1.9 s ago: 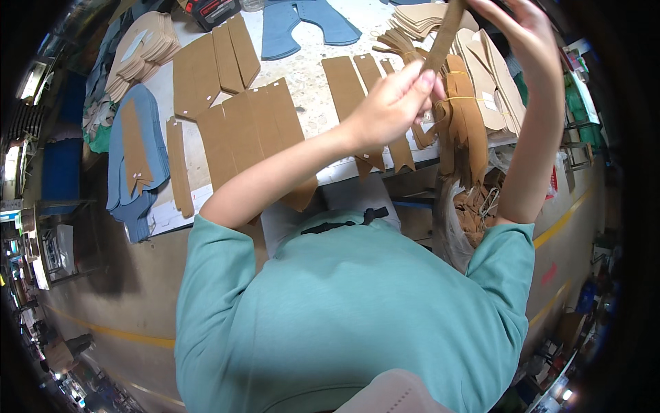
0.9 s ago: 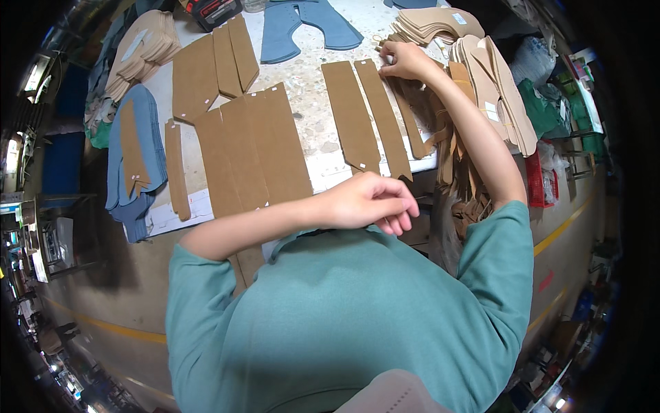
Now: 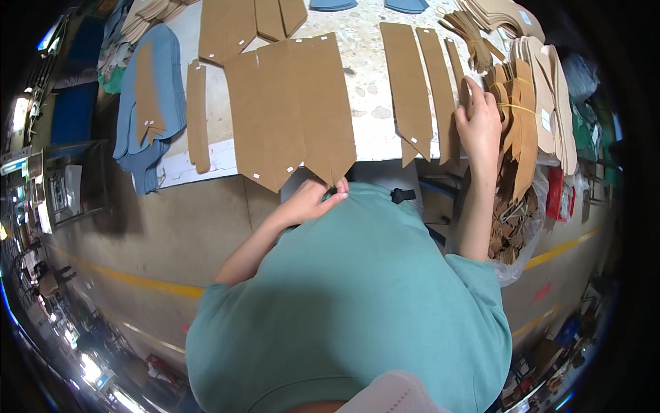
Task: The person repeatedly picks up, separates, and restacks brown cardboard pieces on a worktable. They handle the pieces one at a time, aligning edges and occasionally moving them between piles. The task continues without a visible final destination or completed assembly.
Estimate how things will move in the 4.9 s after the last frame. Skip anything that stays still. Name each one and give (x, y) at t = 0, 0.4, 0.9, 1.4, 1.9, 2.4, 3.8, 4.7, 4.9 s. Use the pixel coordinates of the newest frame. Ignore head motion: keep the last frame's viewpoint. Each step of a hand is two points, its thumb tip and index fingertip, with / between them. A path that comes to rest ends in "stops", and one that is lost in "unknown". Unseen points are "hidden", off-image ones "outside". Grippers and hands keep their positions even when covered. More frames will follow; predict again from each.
wide pointed brown piece: (247, 119) (247, 119) (247, 119) (226, 110) (278, 107) (283, 109) (274, 118) (283, 119) (283, 114)
wide pointed brown piece: (283, 112) (283, 112) (283, 112) (283, 112) (283, 112) (283, 112) (267, 185) (282, 190) (283, 187)
narrow pointed brown piece: (336, 105) (336, 105) (336, 105) (329, 105) (330, 104) (331, 106) (306, 108) (315, 93) (344, 66)
left hand: (344, 199)/(340, 195) (243, 184)/(254, 162) (248, 119)/(229, 102) (228, 98)/(216, 59) (278, 119)/(269, 83) (284, 124)/(266, 95) (270, 135)/(263, 102) (274, 134)/(268, 106) (272, 128)/(269, 105)
right hand: (464, 108)/(469, 80) (466, 101)/(474, 72) (361, 116)/(367, 74) (354, 115)/(350, 81) (354, 119)/(346, 91) (354, 120)/(346, 92) (319, 132)/(314, 100) (332, 118)/(317, 85) (375, 98)/(355, 77)

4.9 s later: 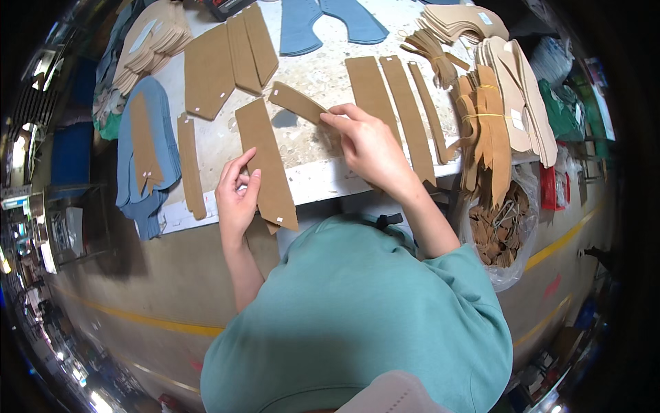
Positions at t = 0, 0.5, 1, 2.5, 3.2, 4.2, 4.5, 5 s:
wide pointed brown piece: (266, 160) (268, 160) (289, 158) (372, 112) stops
wide pointed brown piece: (272, 227) (276, 227) (278, 213) (384, 184) hidden hidden hidden hidden
narrow pointed brown piece: (312, 112) (404, 108) (405, 102) (407, 114) stops
narrow pointed brown piece: (261, 43) (261, 43) (261, 43) (261, 43) (257, 33) (326, 119) (325, 119) (332, 130)
narrow pointed brown piece: (242, 54) (242, 54) (242, 54) (242, 54) (242, 54) (238, 49) (240, 50) (274, 100)
left hand: (259, 173)/(254, 152) (260, 171)/(256, 148) (275, 147)/(271, 115) (362, 173)/(367, 159) (275, 71)/(266, 63) (262, 82)/(250, 84) (255, 86)/(244, 83) (295, 147)/(295, 142)
right hand: (347, 134)/(326, 117) (417, 124)/(412, 103) (409, 131)/(405, 113) (423, 160)/(423, 150) (402, 150)/(407, 137) (346, 132)/(344, 121) (346, 133)/(344, 121) (350, 147)/(347, 129)

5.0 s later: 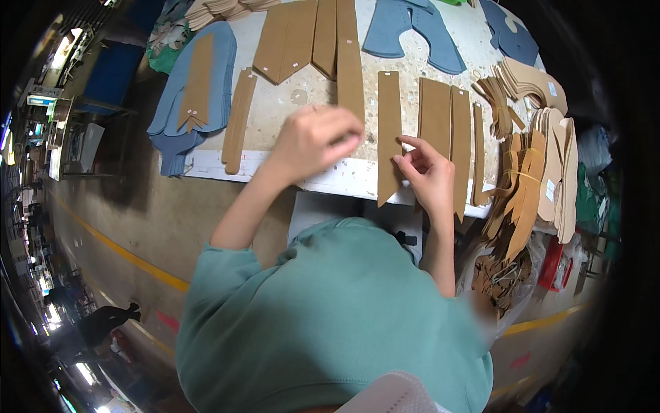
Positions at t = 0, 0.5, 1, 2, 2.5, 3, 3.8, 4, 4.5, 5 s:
narrow pointed brown piece: (389, 136) (389, 148) (398, 143) (399, 129) (399, 129) (399, 109) (399, 124) stops
narrow pointed brown piece: (351, 88) (358, 145) (365, 141) (375, 133) (375, 133) (375, 103) stops
wide pointed brown piece: (298, 38) (298, 38) (298, 38) (301, 32) (300, 36) (338, 95) (339, 119) (338, 120) (341, 124) (347, 140)
wide pointed brown piece: (271, 42) (271, 42) (271, 42) (271, 42) (271, 42) (271, 42) (271, 36) (272, 30) (279, 42) (306, 137)
left hand: (352, 139)/(354, 134) (351, 182)/(352, 138) unknown
right hand: (398, 159)/(401, 140) (401, 174)/(401, 151) (410, 166)/(410, 149) (384, 167)/(386, 148) (383, 165)/(386, 146) (376, 131)/(371, 114) (347, 143)/(349, 99) (349, 142)/(348, 97) (348, 142)/(346, 108) (363, 165)/(360, 136)

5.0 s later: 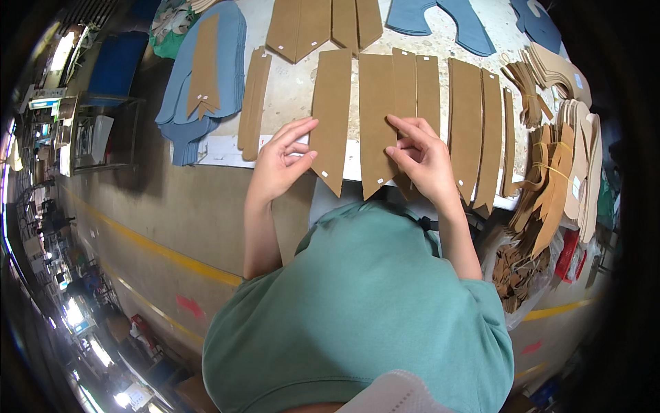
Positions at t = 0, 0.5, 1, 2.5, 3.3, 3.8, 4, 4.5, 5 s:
narrow pointed brown piece: (404, 93) (404, 93) (401, 121) (399, 106) stops
left hand: (314, 156)/(315, 121) (316, 163)/(316, 130) (322, 144)/(316, 120) (368, 155)/(360, 124) (325, 127)/(325, 108) (264, 93)/(255, 88) (264, 93)/(255, 88) (264, 88)/(254, 86) (282, 85)/(273, 84)
right hand: (390, 150)/(387, 119) (382, 153)/(380, 119) (420, 139)/(410, 116) (436, 176)/(436, 147) (380, 157)/(376, 121) (376, 157)/(372, 123) unknown

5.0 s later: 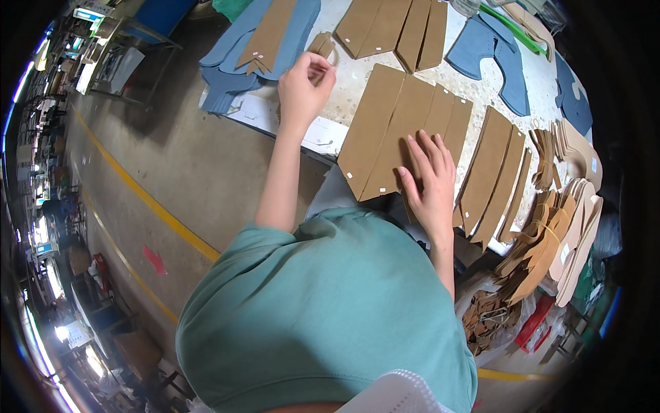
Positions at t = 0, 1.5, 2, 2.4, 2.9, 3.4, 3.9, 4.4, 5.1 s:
thin brown strip: (319, 57) (408, 136) (410, 138) (410, 138) (410, 138) (414, 138) (413, 138) (454, 149) (519, 183)
thin brown strip: (313, 54) (314, 124) (398, 151) (401, 152) (406, 147) (410, 141) (409, 141) (448, 150) (517, 184)
left hand: (336, 73)/(328, 69) (335, 136)/(337, 126) (372, 135)/(372, 132) (341, 109)/(338, 105) (364, 130)/(361, 124) (372, 124)/(376, 115) (370, 130)/(376, 117) (464, 167)/(475, 156) (530, 154)/(534, 145)
right hand: (405, 169)/(411, 138) (461, 183)/(460, 166) (446, 176)/(447, 171) (481, 186)/(482, 181) (457, 179)/(461, 175) (468, 164)/(469, 156) (455, 172)/(461, 163) (477, 167)/(494, 155) (516, 214)/(523, 203)

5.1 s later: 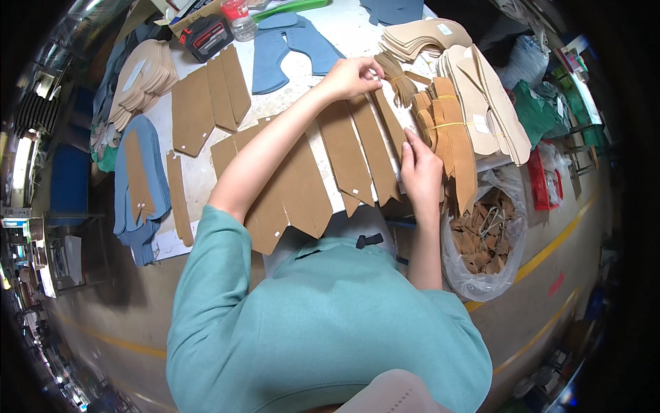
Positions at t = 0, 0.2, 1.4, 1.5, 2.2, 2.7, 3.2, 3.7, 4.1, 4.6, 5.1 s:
thin brown strip: (391, 121) (390, 130) (389, 122) (386, 119) (392, 120) (386, 113) (383, 115) (381, 114) (374, 90) (378, 113) (378, 113)
left hand: (380, 87)/(378, 77) (381, 95)/(381, 84) (291, 102)/(288, 87) (253, 146)/(252, 135) (224, 177)/(226, 176) stops
right hand: (406, 144)/(407, 130) (403, 147)/(405, 135) (393, 145)/(402, 123) (392, 142)/(398, 129) (404, 137)/(403, 129) (406, 119)/(401, 111) (405, 130)/(406, 119) (395, 135)/(399, 112) (379, 97)/(383, 78) (398, 146)/(399, 117) (393, 133)/(390, 114)

